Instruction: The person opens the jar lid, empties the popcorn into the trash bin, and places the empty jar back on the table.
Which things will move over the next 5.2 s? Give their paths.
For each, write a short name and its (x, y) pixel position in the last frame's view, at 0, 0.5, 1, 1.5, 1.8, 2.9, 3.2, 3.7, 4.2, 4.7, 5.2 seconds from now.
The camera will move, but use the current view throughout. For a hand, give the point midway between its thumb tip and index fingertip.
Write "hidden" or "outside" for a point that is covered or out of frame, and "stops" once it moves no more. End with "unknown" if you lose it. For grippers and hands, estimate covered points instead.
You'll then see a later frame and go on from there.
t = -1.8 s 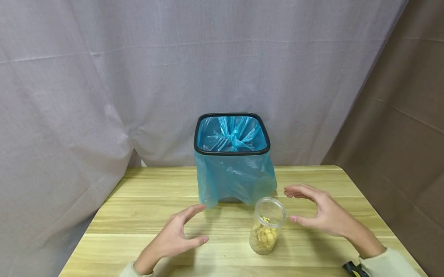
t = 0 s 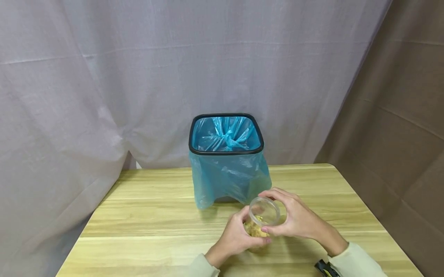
clear plastic jar: (259, 224) (244, 220) (223, 220) (208, 222) (207, 223) (207, 230) (207, 232) (207, 236) (207, 234) stops
clear round jar lid: (265, 211) (257, 212) (243, 214) (235, 221) (233, 222) (235, 227) (234, 229) (234, 227) stops
yellow popcorn: (255, 230) (240, 225) (220, 225) (200, 225) (199, 226) (209, 232) (209, 235) (204, 243) (204, 242) stops
left hand: (274, 222) (259, 221) (237, 221) (223, 222) (223, 223) (224, 227) (223, 235) (225, 238) (224, 238) (224, 237) (224, 233)
right hand: (266, 212) (262, 212) (253, 211) (242, 223) (239, 222) (239, 226) (240, 230) (240, 222) (240, 223) (239, 225) (240, 221)

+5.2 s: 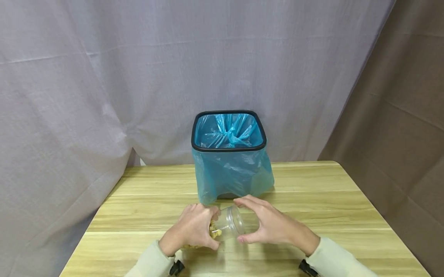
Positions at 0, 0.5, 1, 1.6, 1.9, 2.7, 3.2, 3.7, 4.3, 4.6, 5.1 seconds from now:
clear plastic jar: (210, 227) (209, 227) (208, 228) (210, 229) (211, 230) (211, 228) (211, 228) (205, 226) (192, 229) (191, 230) (183, 226)
clear round jar lid: (235, 220) (234, 220) (233, 221) (235, 222) (237, 224) (237, 222) (238, 221) (253, 212) (273, 223) (273, 232) (273, 235)
yellow popcorn: (207, 234) (207, 234) (206, 235) (209, 235) (210, 236) (210, 235) (211, 234) (203, 232) (188, 235) (187, 236) (179, 232)
left hand: (226, 229) (225, 231) (225, 231) (227, 231) (228, 231) (228, 230) (230, 230) (222, 228) (208, 228) (206, 230) (198, 224)
right hand: (242, 217) (242, 218) (241, 222) (242, 220) (244, 223) (246, 221) (243, 219) (255, 213) (275, 221) (277, 231) (275, 221)

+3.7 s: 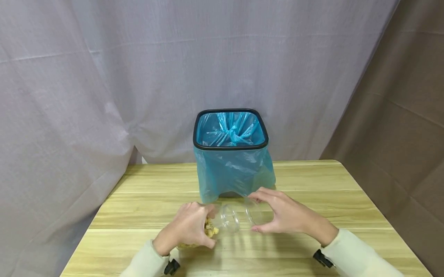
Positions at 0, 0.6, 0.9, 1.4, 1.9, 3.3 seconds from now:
clear plastic jar: (207, 225) (194, 227) (192, 228) (185, 224) (158, 189) (168, 120)
clear round jar lid: (255, 211) (274, 222) (275, 231) stops
yellow popcorn: (204, 231) (190, 233) (188, 235) (180, 230) (154, 193) (163, 122)
left hand: (224, 227) (210, 226) (208, 228) (200, 222) (173, 189) (185, 123)
right hand: (257, 212) (276, 220) (278, 230) (277, 220) (281, 157) unknown

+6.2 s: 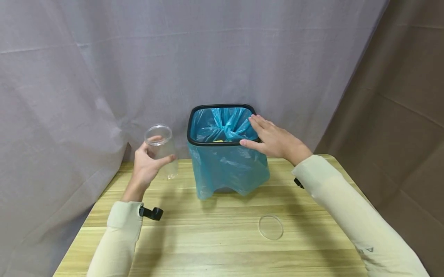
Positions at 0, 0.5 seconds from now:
clear plastic jar: (163, 152) (171, 184)
left hand: (178, 147) (184, 178)

